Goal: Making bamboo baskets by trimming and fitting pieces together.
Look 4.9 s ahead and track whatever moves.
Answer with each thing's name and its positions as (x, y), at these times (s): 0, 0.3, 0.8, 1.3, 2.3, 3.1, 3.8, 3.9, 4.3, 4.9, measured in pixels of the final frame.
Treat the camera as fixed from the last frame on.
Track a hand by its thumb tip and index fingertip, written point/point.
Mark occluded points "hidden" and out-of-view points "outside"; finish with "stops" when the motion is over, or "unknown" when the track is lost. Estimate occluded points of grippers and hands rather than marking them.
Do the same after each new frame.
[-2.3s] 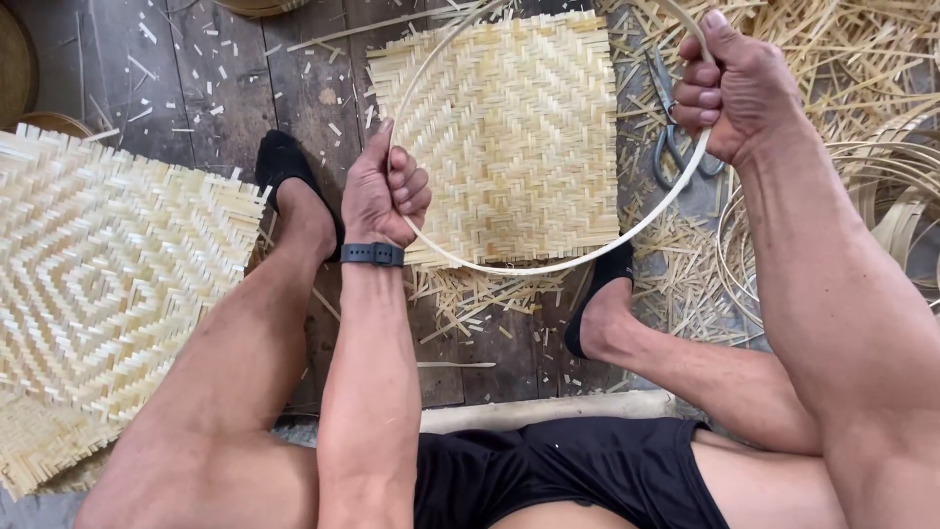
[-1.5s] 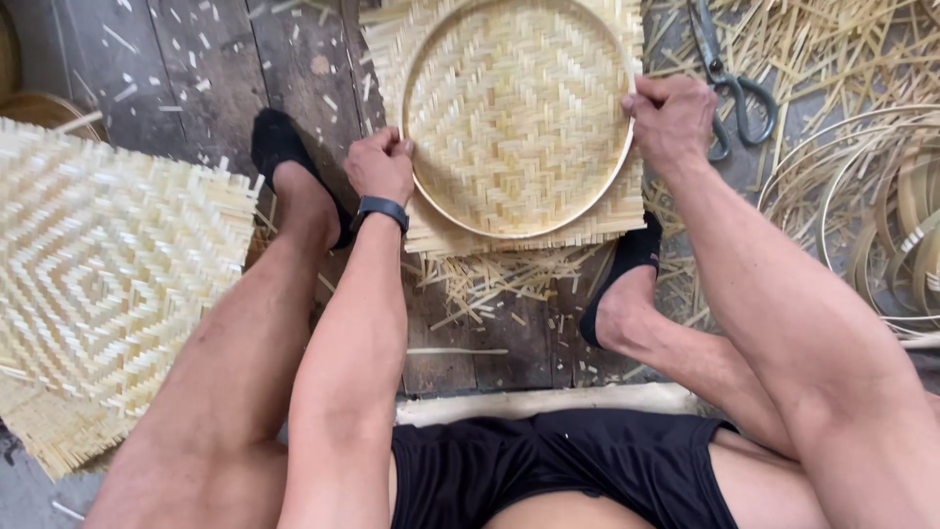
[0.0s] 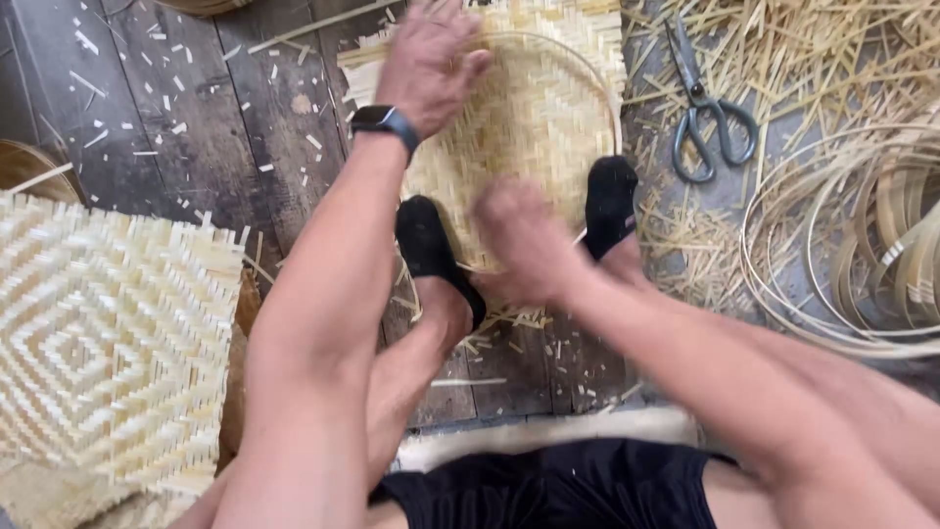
thin bamboo hoop: (507, 154) (523, 141) (530, 148) (520, 150) (521, 147) (546, 129) (536, 165) (538, 162) (535, 154) (540, 138)
woven bamboo mat: (507, 150) (523, 130) (530, 144) (521, 147) (521, 147) (546, 129) (536, 165) (538, 162) (535, 154) (540, 138)
round wooden mold: hidden hidden hidden hidden hidden (544, 135) (533, 171) (536, 168) (534, 157) (539, 140)
large metal scissors: (701, 106) (701, 106) (701, 106) (701, 106) (701, 106) (701, 106) (699, 110) (698, 128) (655, 153) (655, 153)
left hand: (474, 52)/(461, 23) (488, 22)/(493, 15) (503, 6)/(493, 42) (461, 12)/(449, 51) (348, 89)/(333, 128) (417, 118)/(411, 133) (518, 91)/(506, 63) (520, 90)/(506, 57) (594, 177)/(476, 140) (604, 197)/(522, 111)
right hand: (492, 252)/(487, 188) (479, 255)/(465, 209) (531, 10)/(529, 23) (596, 22)/(598, 78) (743, 118)/(727, 124) (684, 85)/(645, 110) (697, 167)/(719, 144) (692, 185)/(699, 173) (657, 177)/(694, 156) (652, 173)/(690, 158)

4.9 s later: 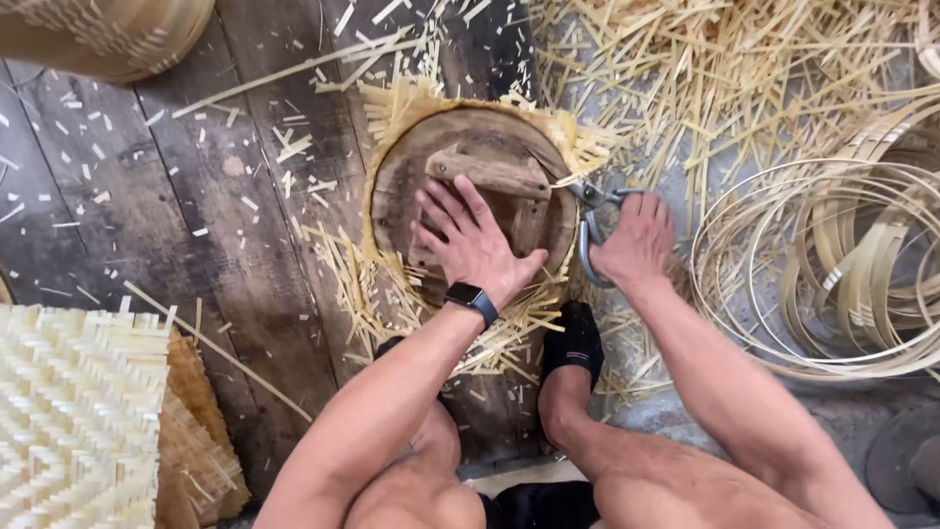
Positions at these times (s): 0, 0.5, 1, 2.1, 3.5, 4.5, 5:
large metal scissors: (593, 203) (593, 172) (597, 173) (623, 195) (621, 202) (628, 172) (616, 171)
left hand: (544, 256)/(452, 181) (536, 269)/(463, 177) (513, 295)/(484, 180) (521, 283)/(521, 198) (522, 276)/(491, 197) (484, 298)/(499, 218) (494, 276)/(475, 210)
right hand: (591, 224)/(626, 209) (604, 188)/(637, 180) (629, 184)/(642, 178) (633, 203)/(656, 198) (624, 210)/(649, 210) (629, 190)/(662, 185) (623, 187)/(656, 191)

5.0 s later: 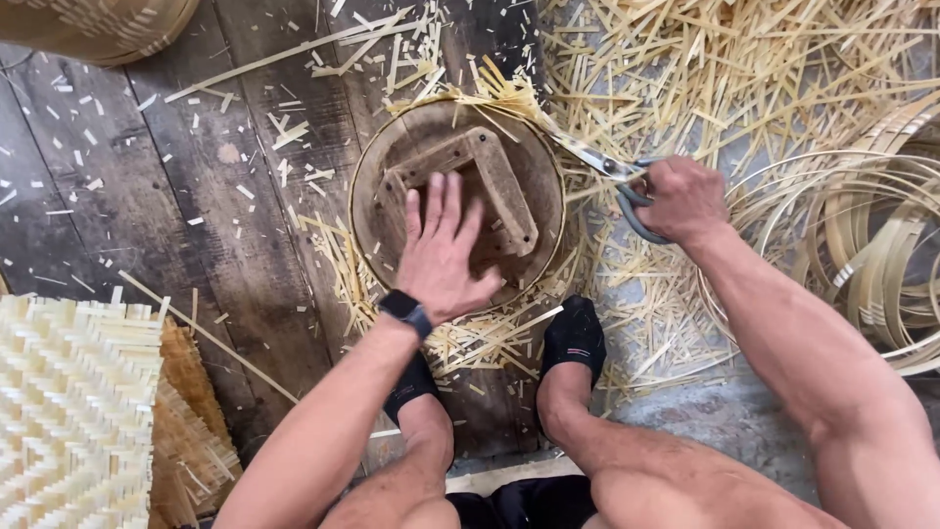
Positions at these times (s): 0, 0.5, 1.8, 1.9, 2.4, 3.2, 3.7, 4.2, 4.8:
thin bamboo hoop: (458, 206) (455, 210) (458, 215) (460, 220) (453, 214) (471, 215) (463, 195) (466, 201) (412, 191)
woven bamboo mat: (458, 206) (455, 210) (458, 215) (460, 220) (453, 214) (471, 215) (463, 195) (466, 201) (412, 191)
round wooden mold: (458, 209) (455, 213) (461, 219) (463, 223) (455, 217) (472, 218) (463, 198) (464, 210) (623, 262)
large metal scissors: (615, 173) (609, 178) (650, 152) (646, 161) stops
left hand: (488, 277)/(471, 210) (529, 262)/(488, 171) (494, 158)/(497, 143) (490, 112)/(482, 104) (505, 98)/(486, 118) (364, 236)/(358, 233) (411, 299)/(401, 296) (352, 143)/(364, 181) (291, 178)/(300, 155)
right hand: (622, 189)/(655, 195) (618, 191)/(643, 192) (645, 204)/(683, 177) (621, 204)/(638, 189) (553, 213)/(556, 218) (558, 253)/(569, 236) (541, 269)/(549, 263) (488, 211)/(487, 185) (737, 237)/(659, 179)

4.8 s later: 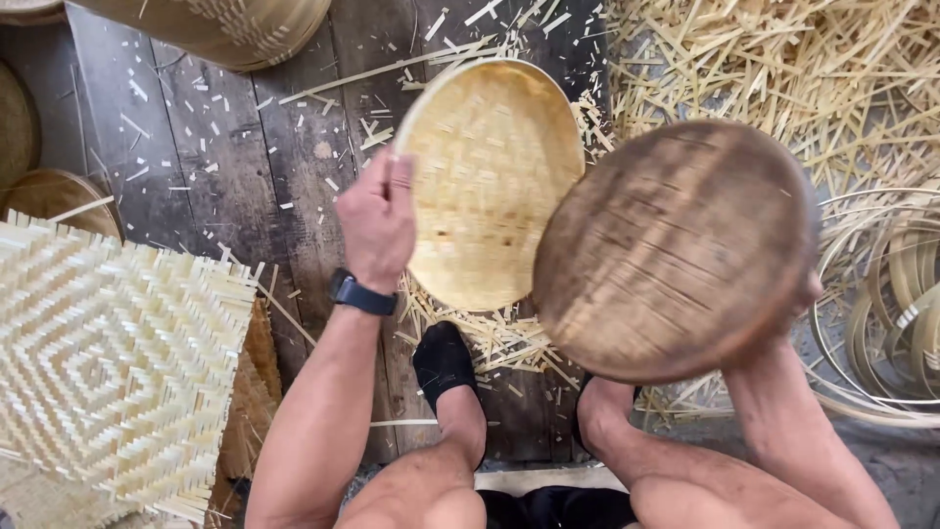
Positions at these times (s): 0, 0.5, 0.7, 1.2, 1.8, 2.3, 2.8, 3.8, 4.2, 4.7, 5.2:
thin bamboo hoop: (489, 184) (468, 160) (501, 181) (530, 174) outside outside outside hidden hidden hidden hidden
woven bamboo mat: (489, 184) (468, 160) (501, 181) (530, 174) outside outside outside hidden hidden hidden hidden
round wooden mold: (674, 251) (575, 246) (510, 216) (510, 216) (510, 216) (510, 216) (510, 216) (510, 216) (510, 216) (510, 216) hidden
diamond-patterned woven bamboo mat: (88, 370) (88, 370) (88, 370) (88, 370) (88, 370) (88, 370) (88, 379) (541, 201) (535, 200) (571, 186) (518, 188)
left hand: (401, 158)/(405, 146) (405, 268)/(406, 241) (457, 288)/(451, 259) (463, 295)/(488, 266) outside outside (231, 367)/(177, 342) (441, 217)/(372, 195) (432, 237)/(417, 232) (516, 285)/(509, 272) (431, 227)/(407, 215)
right hand: (784, 228)/(713, 183) (644, 239)/(594, 229) (638, 266)/(600, 272) (591, 324)/(599, 331) (596, 323)/(604, 327) (596, 321)/(604, 326) (593, 319)/(600, 323) (631, 220)/(639, 218) (551, 251)/(566, 193) (538, 270)/(542, 219) (657, 232)/(686, 197)

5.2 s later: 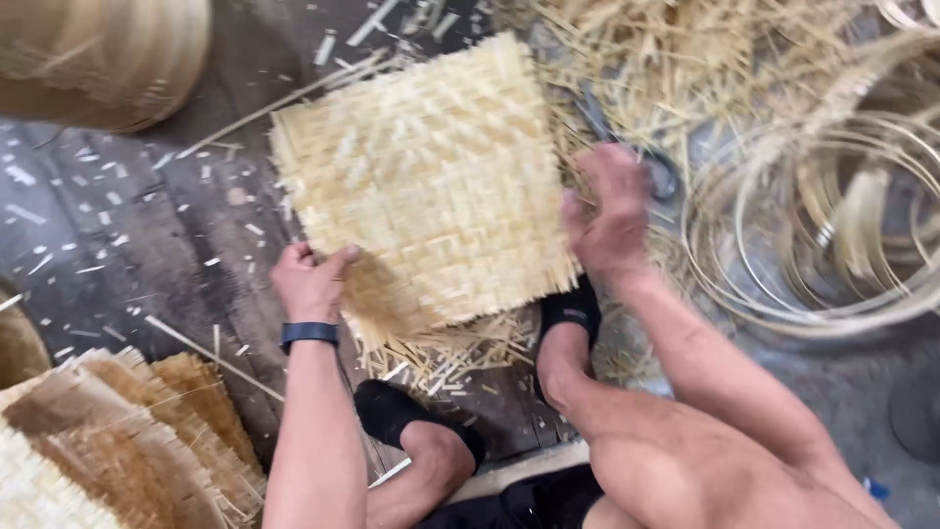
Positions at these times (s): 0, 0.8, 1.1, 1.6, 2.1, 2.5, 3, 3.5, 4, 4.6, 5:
thin bamboo hoop: hidden (899, 226) outside (412, 273) (426, 281) (403, 253) (396, 247) (422, 226) (432, 217) (438, 224) (438, 223)
left hand: (355, 248)/(328, 242) (314, 241)/(226, 235) (501, 280)/(439, 219) (160, 289)/(230, 276) (227, 252)/(247, 273) (194, 238)/(216, 257) (221, 243)/(242, 250) (320, 259)/(311, 252) (338, 246)/(327, 238) (346, 250)/(338, 246) (343, 246)/(335, 246)
right hand: (566, 205)/(583, 166) (812, 308)/(807, 307) (921, 310)/(910, 286) outside/(650, 64) (633, 147)/(607, 202) (647, 162)/(633, 236) (616, 213)/(594, 258) (531, 184)/(528, 153) (534, 176)/(537, 161) (539, 192)/(544, 180) (543, 190)/(550, 179)

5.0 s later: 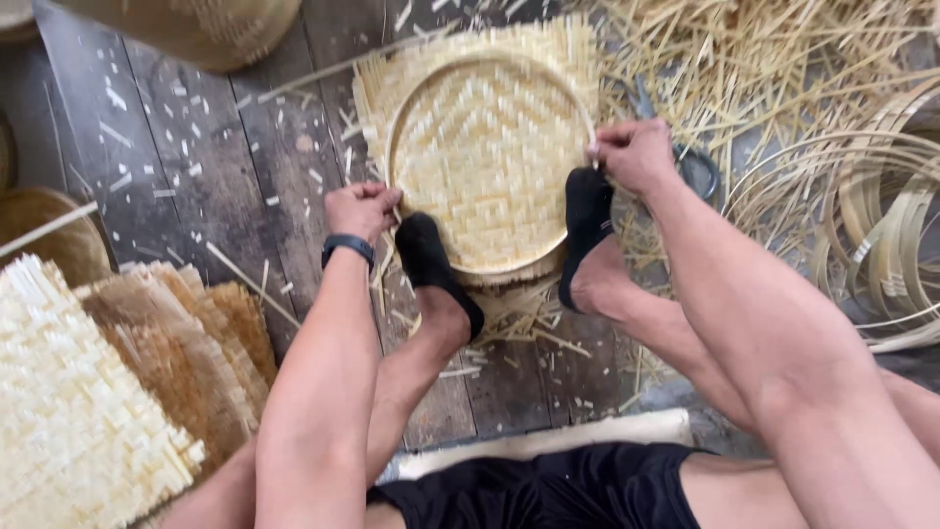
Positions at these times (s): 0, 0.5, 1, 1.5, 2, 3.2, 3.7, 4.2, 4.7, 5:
round wooden mold: hidden hidden hidden hidden hidden hidden hidden (517, 169) (494, 190) (494, 190)
large metal scissors: (668, 147) (668, 147) (668, 147) (668, 147) (668, 147) (668, 147) (668, 147) (668, 147) (626, 148) (639, 189)
diamond-patterned woven bamboo mat: (482, 151) (495, 141) (493, 167) (501, 172) (499, 158) (519, 163) (496, 176) (527, 152) (496, 186) (503, 178)
thin bamboo hoop: (492, 165) (509, 158) (503, 168) (501, 169) (500, 157) (519, 163) (493, 178) (522, 163) (494, 189) (494, 189)
left hand: (393, 185)/(385, 185) (487, 37)/(482, 27) (488, 43)/(483, 51) (485, 59)/(479, 76) (427, 62)/(416, 105) (341, 163)/(360, 183) (362, 170)/(378, 194) (356, 135)/(419, 140) (421, 157)/(402, 145) (426, 145)/(402, 142)
right hand: (592, 148)/(599, 139) (471, 277)/(464, 210) (507, 42)/(507, 24) (574, 71)/(573, 127) (574, 62)/(573, 110) (704, 96)/(721, 103) (595, 131)/(569, 143) (637, 124)/(602, 120) (635, 205)/(653, 183) (624, 210)/(641, 206)

